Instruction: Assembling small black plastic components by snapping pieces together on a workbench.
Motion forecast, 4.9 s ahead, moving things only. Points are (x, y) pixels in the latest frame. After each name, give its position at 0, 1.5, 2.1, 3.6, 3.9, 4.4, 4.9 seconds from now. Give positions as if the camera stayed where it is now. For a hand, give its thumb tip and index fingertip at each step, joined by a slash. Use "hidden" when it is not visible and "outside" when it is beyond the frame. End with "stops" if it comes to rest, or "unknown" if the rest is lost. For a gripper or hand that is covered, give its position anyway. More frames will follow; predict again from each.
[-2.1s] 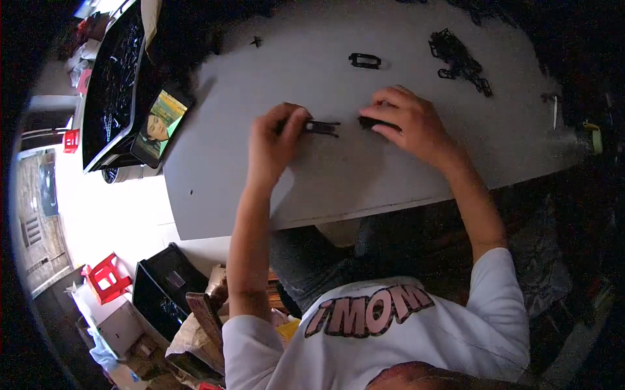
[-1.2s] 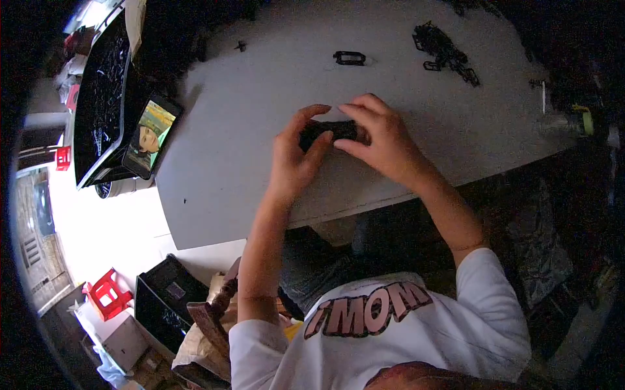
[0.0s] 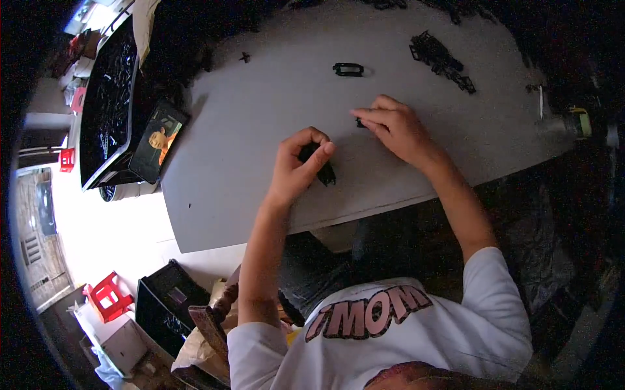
black plastic buckle frame: (349, 70) (362, 106) (361, 104) (349, 158) (355, 167) (360, 202) hidden
long black pronged plastic piece: hidden hidden (249, 82) (314, 162) (316, 169) (330, 200) (327, 239)
left hand: (333, 144)/(326, 152) (211, 61)/(203, 64) (257, 80)/(255, 70) (325, 168)/(323, 150) (328, 175)/(327, 157) (339, 202)/(331, 176) (336, 240)/(338, 225)
right hand: (368, 124)/(355, 113) (368, 110)/(361, 94) (366, 108)/(360, 91) (358, 163)/(347, 146) (364, 174)/(355, 155) (356, 207)/(360, 186) (419, 138)/(425, 118)

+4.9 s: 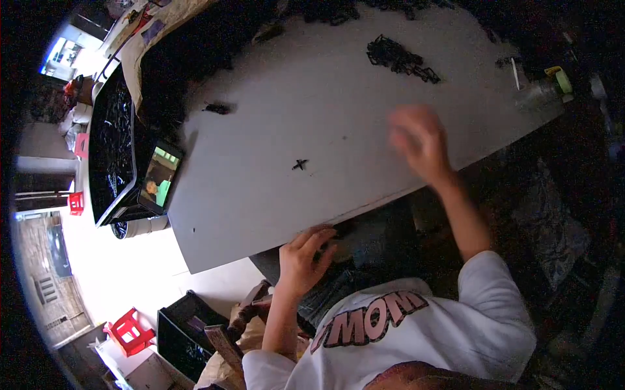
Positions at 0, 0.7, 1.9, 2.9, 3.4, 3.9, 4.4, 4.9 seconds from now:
small heap of black plastic frames: (399, 58) (310, 74) (316, 84) (316, 84) (316, 84) hidden hidden hidden
bunch of black plastic frames: hidden hidden hidden (445, 37) (340, 62) (338, 73) stops
bunch of black plastic frames: hidden hidden hidden hidden hidden outside (391, 22) (433, 76)
left hand: (331, 246)/(331, 232) (381, 140)/(384, 131) (352, 186)/(355, 176) (368, 163)/(368, 152) (409, 133)/(414, 126) (419, 137)/(416, 133) (418, 141)/(424, 130) (414, 155)/(421, 142)
right hand: (392, 137)/(396, 117) (318, 82)/(308, 66) (468, 5)/(474, 2) (440, 21)/(446, 15) (333, 60)/(335, 33) outside (367, 7)/(368, 0) (445, 51)/(439, 34)

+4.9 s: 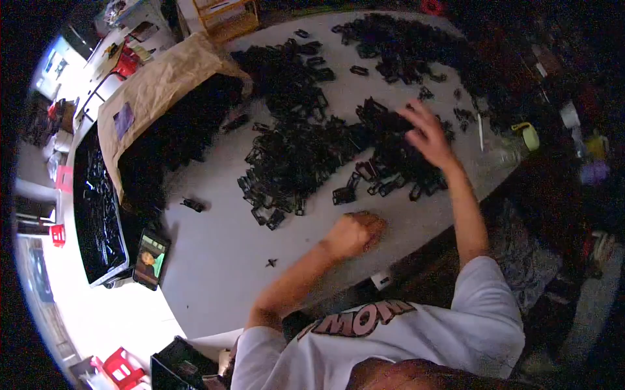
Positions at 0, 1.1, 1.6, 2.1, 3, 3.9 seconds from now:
smartphone playing a video: (150, 259) (150, 259) (150, 259) (154, 248) (165, 270) (149, 251)
bunch of black plastic frames: (398, 151) (370, 162) (381, 167) stops
heap of long black plastic pieces: hidden hidden hidden hidden (158, 202) (199, 178)
left hand: (375, 236)/(381, 223) (280, 173)/(264, 156) (193, 174)/(170, 172) (167, 248)/(138, 231) (176, 275)/(171, 263) (163, 253)/(156, 237)
right hand: (411, 130)/(406, 110) (349, 110)/(344, 98) (347, 199)/(341, 184) (266, 230)/(257, 223) (156, 235)/(146, 215) (193, 218)/(182, 207)

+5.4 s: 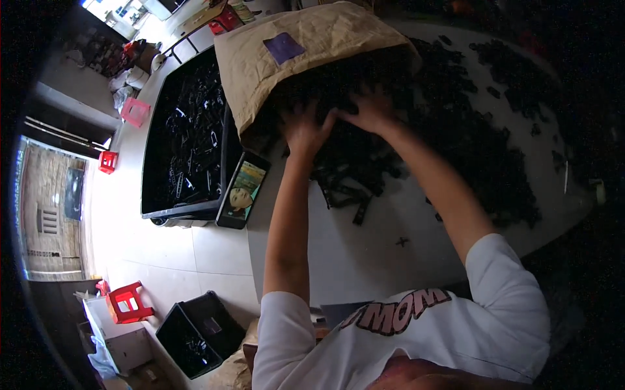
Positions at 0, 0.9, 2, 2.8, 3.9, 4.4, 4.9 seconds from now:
heap of long black plastic pieces: (347, 146) (359, 223) stops
long black pronged plastic piece: hidden hidden hidden (403, 252) (408, 277) stops
black plastic buckle frame: hidden hidden hidden (494, 228) (461, 253) (461, 249) (450, 256)
left hand: (333, 114)/(313, 97) (345, 210)/(336, 183) (404, 264)/(418, 250) (403, 255)/(407, 248) (400, 284)/(404, 270) stops
right hand: (338, 114)/(350, 93) (440, 197)/(453, 174) (463, 251)/(452, 248) (493, 233)/(496, 221) (468, 256)/(470, 244) (465, 252)/(469, 240) (447, 261)/(451, 248)

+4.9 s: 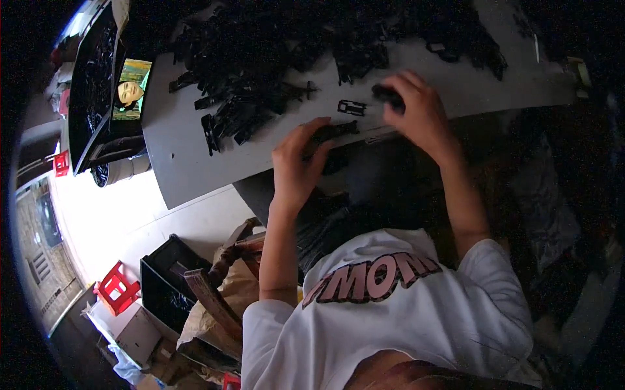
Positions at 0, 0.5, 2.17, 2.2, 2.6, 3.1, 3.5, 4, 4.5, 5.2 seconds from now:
long black pronged plastic piece: (334, 131) (330, 136) (381, 119) (382, 120) hidden hidden hidden hidden hidden hidden
black plastic buckle frame: (388, 96) (357, 133) (399, 107) (399, 108) (423, 105) (411, 84) (411, 84) (411, 84) hidden hidden
black plastic buckle frame: hidden hidden hidden hidden hidden hidden (461, 58) (442, 79) (413, 85) (415, 88)
left hand: (327, 142)/(327, 120) (335, 144)/(333, 122) (396, 122)/(382, 111) (399, 124)/(386, 112) (405, 137)/(409, 131) (394, 96)/(386, 86) (316, 102)/(322, 79) (264, 113)/(262, 96) (257, 148)/(258, 136) (264, 113)/(266, 88)
right hand: (387, 106)/(386, 86) (361, 142)/(350, 122) (412, 106)/(405, 104) (413, 106)/(405, 105) (440, 101)/(429, 98) (427, 72)/(427, 66) (460, 61)/(465, 46) (444, 80)/(455, 70) (408, 86)/(416, 72) (415, 89)/(421, 74)

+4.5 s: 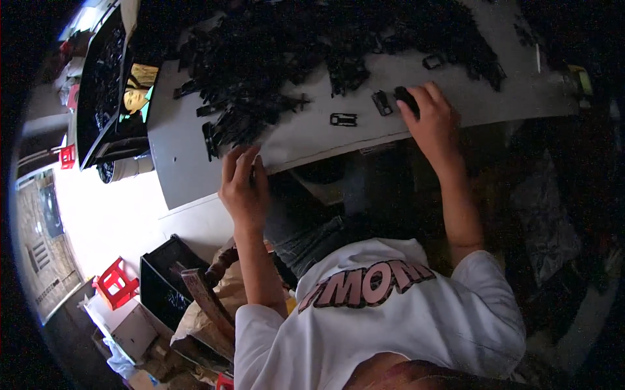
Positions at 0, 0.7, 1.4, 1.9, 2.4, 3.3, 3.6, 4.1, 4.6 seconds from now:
black plastic buckle frame: (406, 98) (409, 101) (331, 151) (334, 173) hidden hidden hidden hidden hidden
long black pronged plastic piece: hidden hidden (293, 158) (304, 179) (296, 192) hidden hidden hidden hidden
black plastic buckle frame: (434, 61) (434, 61) (434, 61) (434, 61) (434, 61) (436, 86) (393, 102) (362, 136) (346, 156)
long black pronged plastic piece: hidden hidden (270, 123) (270, 123) (270, 123) (290, 135) (292, 141) (320, 150) (319, 159)
left hand: (254, 156)/(255, 145) (261, 124)/(264, 100) (295, 164)/(289, 145) (316, 180)/(301, 164) (303, 186)/(304, 173) (294, 138)/(294, 122) (289, 146)/(283, 136) (312, 156)/(310, 137) (329, 163)/(323, 141)
right hand: (402, 99)/(410, 85) (410, 102)/(416, 87) (334, 158)/(324, 136) (335, 180)/(329, 157) (420, 96)/(422, 86) (426, 84)/(436, 71) (390, 105)/(399, 87) (363, 136)/(359, 117) (345, 168)/(342, 141)

